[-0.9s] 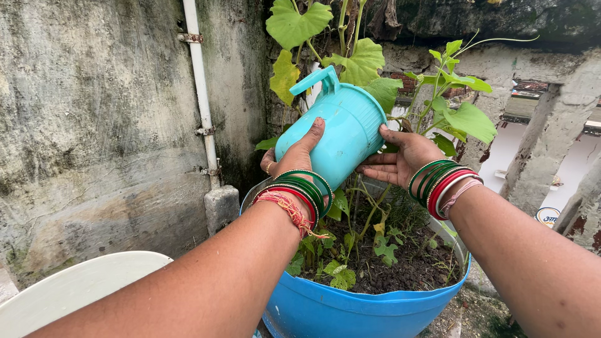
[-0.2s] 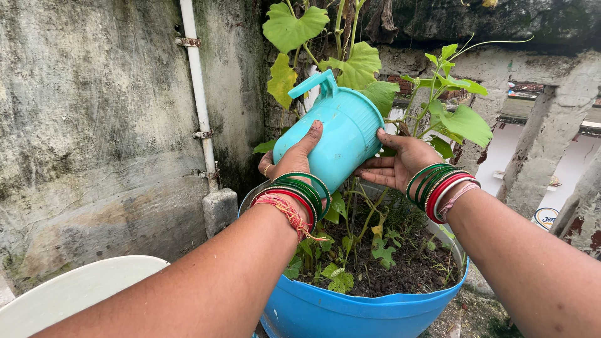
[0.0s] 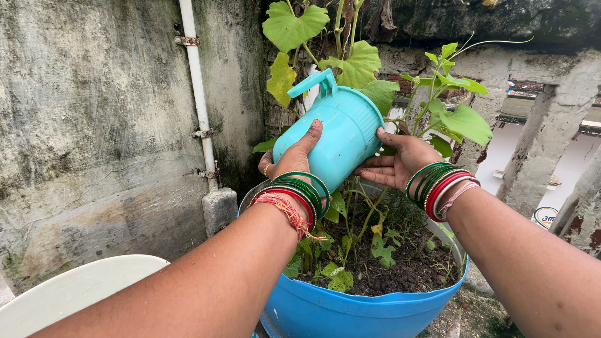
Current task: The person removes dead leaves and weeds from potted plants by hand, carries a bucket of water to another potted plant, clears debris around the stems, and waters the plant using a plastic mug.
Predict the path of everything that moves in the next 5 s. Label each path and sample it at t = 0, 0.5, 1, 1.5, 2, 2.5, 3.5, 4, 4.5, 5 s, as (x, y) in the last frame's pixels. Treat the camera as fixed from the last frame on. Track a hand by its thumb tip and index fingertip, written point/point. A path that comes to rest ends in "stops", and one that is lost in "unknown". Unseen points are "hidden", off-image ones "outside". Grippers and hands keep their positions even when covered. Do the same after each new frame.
left hand: (319, 122)/(273, 148) (319, 123)/(273, 152) (320, 122)/(273, 152) (322, 122)/(274, 151) (322, 124)/(272, 152) (322, 128)/(272, 153) (325, 123)/(278, 144) (327, 126)/(276, 143) (328, 120)/(269, 137) (335, 115)/(274, 122)
right hand: (380, 131)/(370, 141) (380, 131)/(370, 141) (382, 132)/(373, 141) (382, 133)/(372, 142) (382, 136)/(371, 145) (381, 141)/(372, 150) (383, 141)/(373, 150) (383, 145)/(372, 154) (384, 148)/(373, 156) (387, 155)/(377, 161)

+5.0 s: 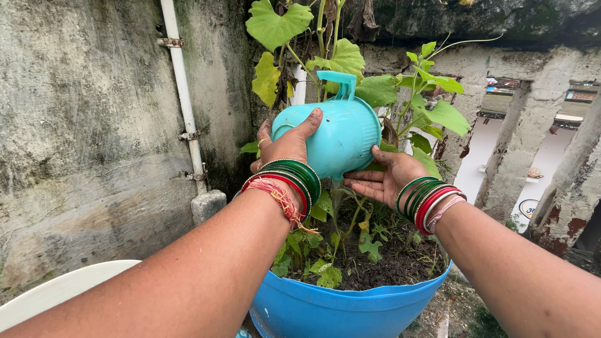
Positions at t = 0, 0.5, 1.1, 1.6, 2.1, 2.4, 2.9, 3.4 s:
turquoise plastic mug: (327, 136) (331, 135) (326, 138) (278, 148) (171, 194) (111, 240) (97, 312) outside
left hand: (322, 112)/(263, 121) (326, 105)/(269, 112) (313, 111)/(264, 124) (206, 128)/(216, 151) (74, 207)/(111, 229) (2, 264)/(29, 307) (11, 323)/outside outside
right hand: (377, 149)/(367, 155) (380, 150)/(370, 157) (376, 152)/(366, 159) (332, 150)/(324, 160) (217, 177)/(220, 184) (155, 218)/(166, 226) (132, 280)/(144, 276) (191, 313)/(212, 288)

